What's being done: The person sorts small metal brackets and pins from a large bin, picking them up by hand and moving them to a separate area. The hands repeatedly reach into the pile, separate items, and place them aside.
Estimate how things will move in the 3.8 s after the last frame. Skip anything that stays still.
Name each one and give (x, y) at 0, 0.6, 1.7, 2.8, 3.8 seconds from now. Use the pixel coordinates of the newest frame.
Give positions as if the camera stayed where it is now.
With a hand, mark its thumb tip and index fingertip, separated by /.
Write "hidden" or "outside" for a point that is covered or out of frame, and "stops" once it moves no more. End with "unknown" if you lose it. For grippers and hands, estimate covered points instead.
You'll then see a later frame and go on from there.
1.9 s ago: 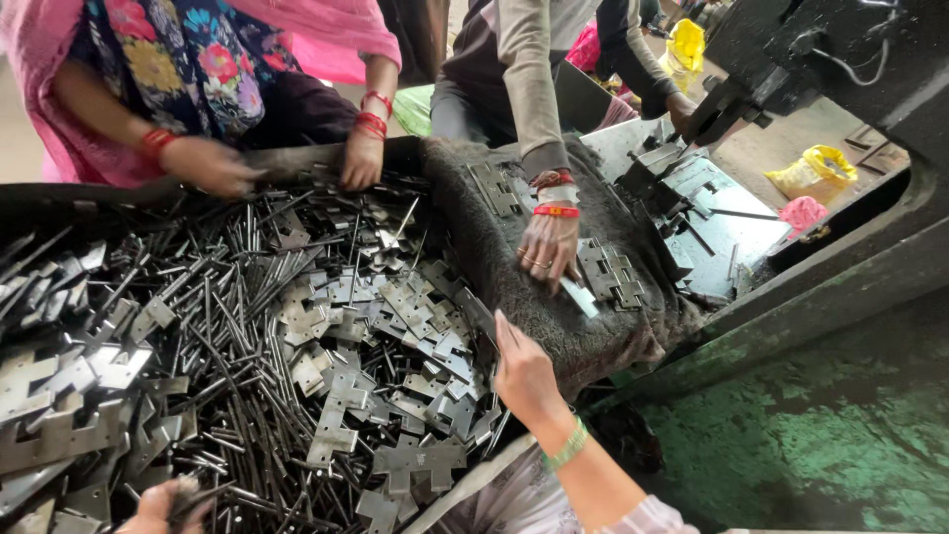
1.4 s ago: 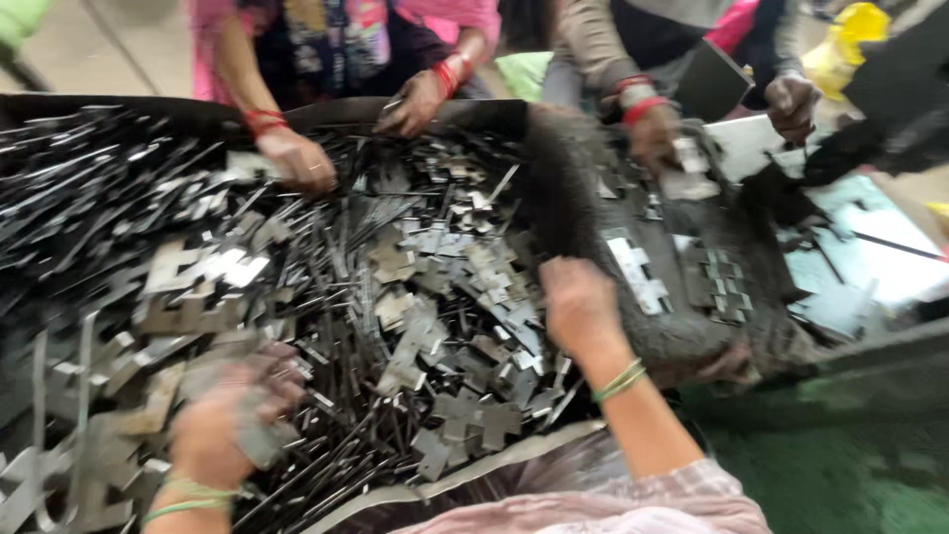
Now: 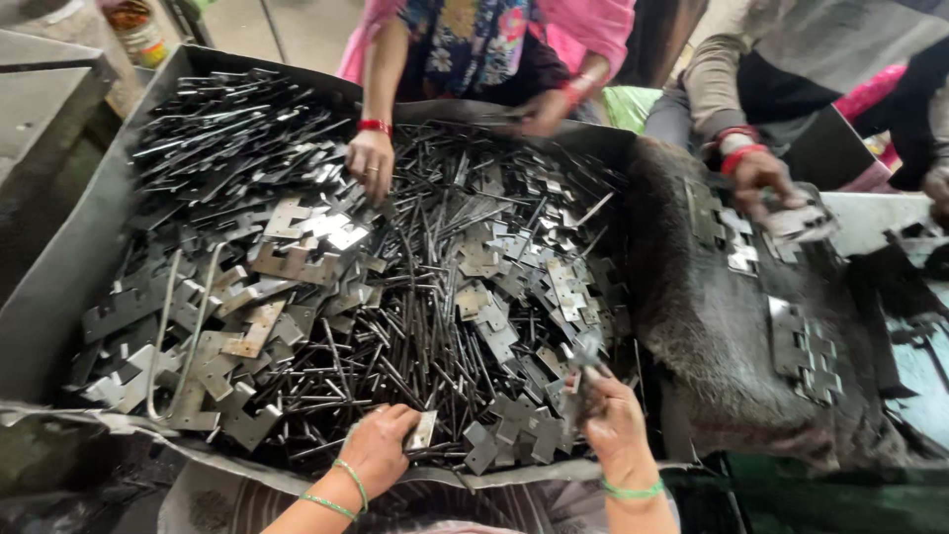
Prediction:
notched steel hinge leaf: (420, 430) (352, 356) (765, 363) (743, 360) (743, 360)
notched steel hinge leaf: (580, 378) (572, 358) hidden hidden hidden
notched steel hinge leaf: hidden hidden (274, 343) (367, 384) (418, 409)
notched steel hinge leaf: hidden hidden hidden (607, 355) (518, 399)
left hand: (400, 443)/(416, 422) (384, 338)/(402, 316) (291, 373)/(261, 324) (364, 383)/(374, 353) (410, 372)/(444, 368)
right hand: (595, 375)/(585, 360) (567, 367)/(567, 327) (707, 353)/(714, 329) (622, 344)/(612, 338) (521, 424)/(510, 396)

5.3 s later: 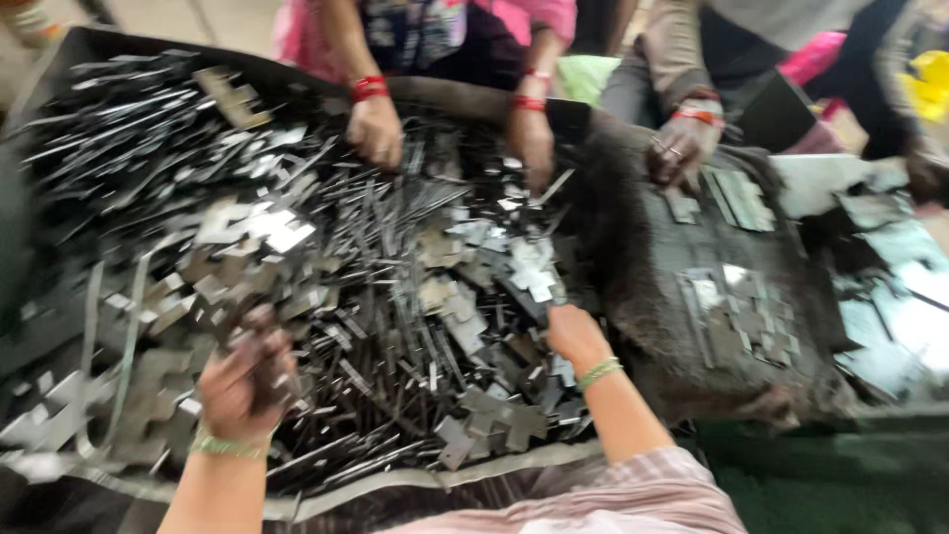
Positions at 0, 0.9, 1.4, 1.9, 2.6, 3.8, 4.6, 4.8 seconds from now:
notched steel hinge leaf: (261, 363) (370, 367) (448, 317) hidden hidden hidden hidden hidden
notched steel hinge leaf: (534, 309) (500, 341) (461, 337) hidden hidden hidden hidden hidden
notched steel hinge leaf: hidden hidden hidden (331, 269) (350, 358) (356, 353) (381, 375) (455, 348)
notched steel hinge leaf: hidden hidden hidden hidden (540, 267) (525, 344) (395, 380) (464, 355)
left hand: (295, 353)/(285, 315) (382, 342)/(400, 330) (438, 355)/(438, 329) (333, 304)/(317, 264) (347, 385)/(338, 374) (360, 357)/(373, 345) (369, 350)/(402, 343) (432, 415)/(397, 339)
right hand: (554, 320)/(556, 321) (512, 373)/(495, 362) (468, 378)/(463, 332) (693, 315)/(714, 274) (530, 298)/(549, 260) (545, 348)/(533, 334) (409, 419)/(373, 380) (469, 359)/(459, 317)

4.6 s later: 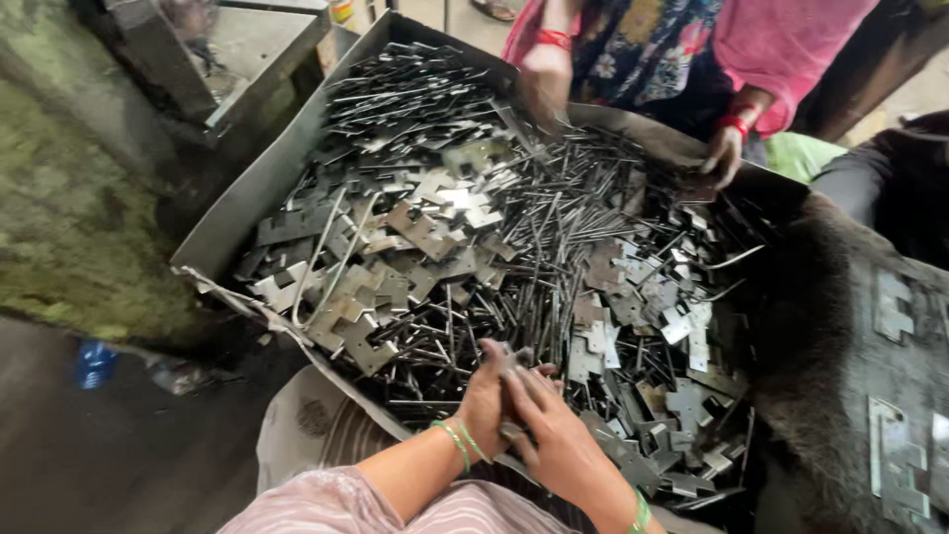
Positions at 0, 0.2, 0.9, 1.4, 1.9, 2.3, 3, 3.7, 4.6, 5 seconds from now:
notched steel hinge leaf: (515, 378) (587, 387) (906, 440) (913, 505) hidden hidden hidden hidden hidden hidden
notched steel hinge leaf: (522, 389) (591, 398) hidden hidden hidden hidden hidden hidden hidden hidden
notched steel hinge leaf: hidden hidden (438, 354) (477, 293) (534, 341) (472, 308) (461, 365) (462, 374) (590, 379) (905, 427)
notched steel hinge leaf: hidden hidden hidden (599, 371) (637, 408) (632, 411) (634, 408) (632, 393) (594, 398) hidden
left hand: (509, 351)/(536, 359) (548, 437)/(544, 354) (431, 366)/(426, 341) (491, 294)/(493, 284) (516, 340)/(526, 336) (457, 275)/(471, 284) (466, 355)/(477, 349) (480, 362)/(496, 364) (486, 363)/(486, 342) (384, 323)/(375, 314)
right hand: (521, 430)/(508, 379) (597, 403)/(599, 360) (850, 461)/(874, 432) (591, 404)/(609, 366) (675, 442)/(673, 398) (640, 435)/(654, 405) (655, 423)/(664, 398) (656, 418)/(659, 385) (621, 411)/(603, 369) (815, 460)/(818, 437)

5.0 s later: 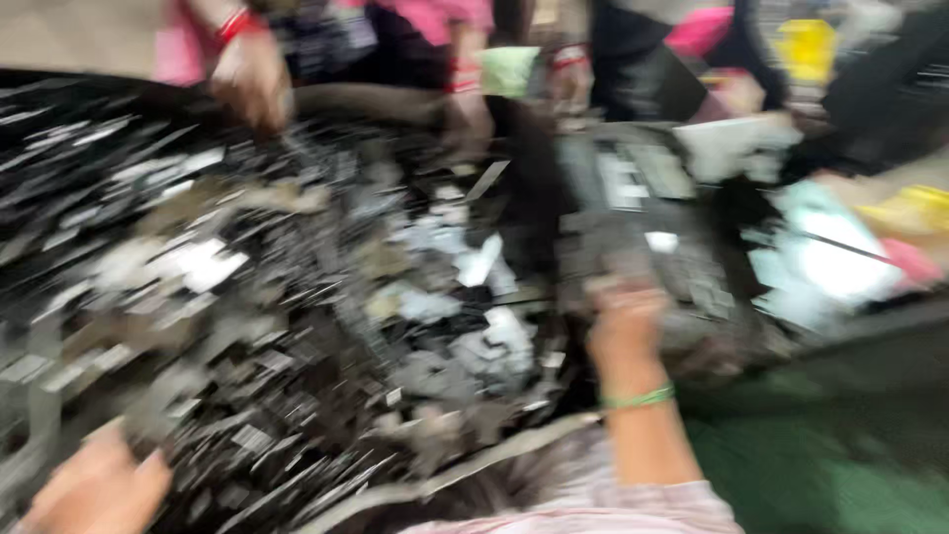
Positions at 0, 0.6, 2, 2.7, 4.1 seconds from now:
notched steel hinge leaf: hidden (192, 393) (381, 363) (650, 279) (657, 265)
notched steel hinge leaf: hidden (423, 359) (404, 372) hidden hidden
left hand: (172, 430)/(157, 427) (174, 374)/(166, 362) (389, 365)/(379, 344) (239, 428)/(244, 388) (309, 455)/(323, 426)
right hand: (605, 306)/(600, 287) (432, 371)/(415, 321) (430, 384)/(409, 343) (646, 313)/(655, 279) (477, 412)/(479, 378)

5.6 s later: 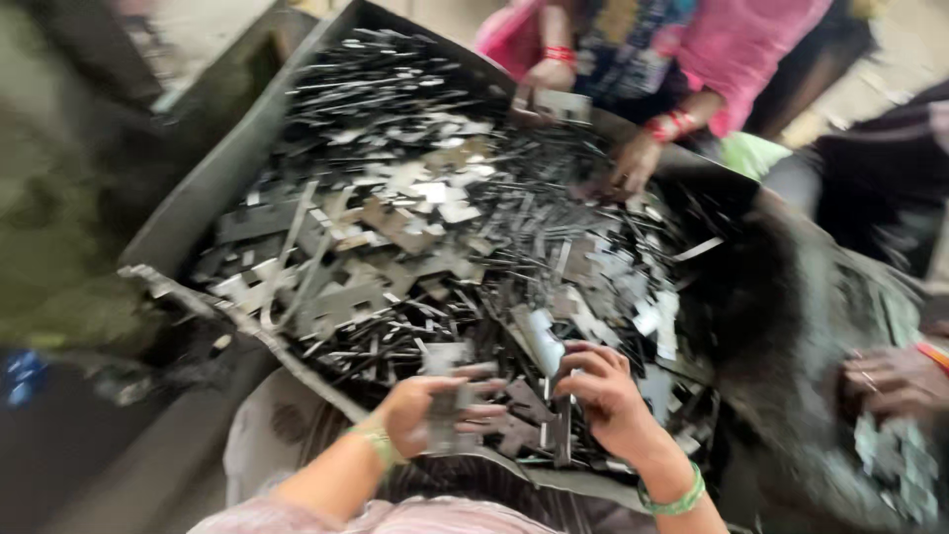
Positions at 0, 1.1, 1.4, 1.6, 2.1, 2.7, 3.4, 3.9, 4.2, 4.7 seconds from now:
notched steel hinge leaf: (446, 396) (827, 428) (847, 460) hidden hidden hidden hidden hidden hidden hidden
notched steel hinge leaf: hidden (423, 261) (439, 297) (400, 277) (435, 316) (500, 372) (858, 424) (823, 439) (823, 439) hidden
notched steel hinge leaf: hidden hidden (532, 350) (534, 350) (610, 373) (500, 386) hidden hidden hidden hidden
notched steel hinge leaf: hidden hidden hidden hidden hidden hidden hidden (397, 291) (463, 259) (469, 354)
left hand: (456, 375)/(488, 367) (415, 282)/(412, 253) (442, 288)/(445, 274) (428, 281)/(430, 274) (430, 323)/(431, 313) (486, 340)/(518, 351) (422, 275)/(415, 259) (371, 253)/(381, 243) (474, 278)/(478, 267) (470, 351)/(484, 344)
right hand: (580, 406)/(556, 387) (772, 440)/(792, 412) (547, 379)/(566, 339) (544, 382)/(558, 336) (625, 385)/(631, 368) (501, 399)/(497, 351) (832, 449)/(853, 423) (547, 401)/(564, 377) (550, 400)/(565, 374) (550, 396)/(569, 366)

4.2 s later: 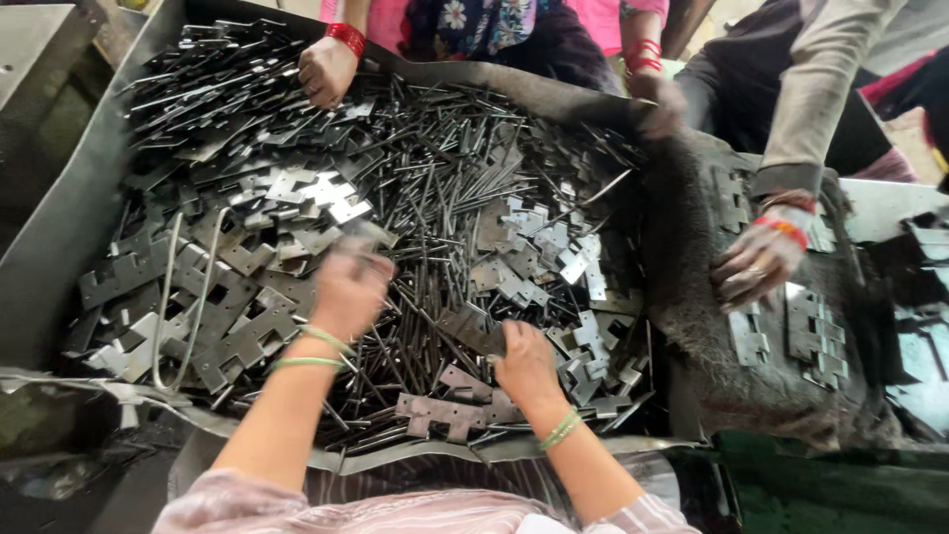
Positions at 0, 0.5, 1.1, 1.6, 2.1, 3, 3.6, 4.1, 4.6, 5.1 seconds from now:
notched steel hinge leaf: (359, 249) (408, 341) (267, 324) (291, 352) (290, 368) (340, 387) (463, 323) (784, 334) (745, 307) hidden
notched steel hinge leaf: hidden hidden hidden (445, 377) (451, 382) (516, 334) hidden hidden hidden hidden
notched steel hinge leaf: hidden hidden hidden hidden hidden hidden hidden hidden (255, 335) (371, 387)
notched steel hinge leaf: hidden hidden hidden hidden hidden hidden hidden hidden (430, 392) (483, 354)
left hand: (376, 266)/(379, 252) (403, 337)/(416, 326) (275, 299)/(292, 301) (301, 323)/(306, 317) (316, 340)/(322, 334) (352, 355)/(371, 334) (367, 341)/(336, 308) (291, 347)/(282, 322) (302, 335)/(306, 307) (377, 390)/(390, 377)
right hand: (497, 359)/(505, 330) (494, 357)/(504, 323) (509, 345)/(499, 334) (466, 386)/(466, 332) (482, 391)/(456, 349) (533, 343)/(529, 327) (497, 375)/(485, 348) (774, 356)/(772, 353) (456, 413)/(419, 367) (488, 371)/(476, 328)

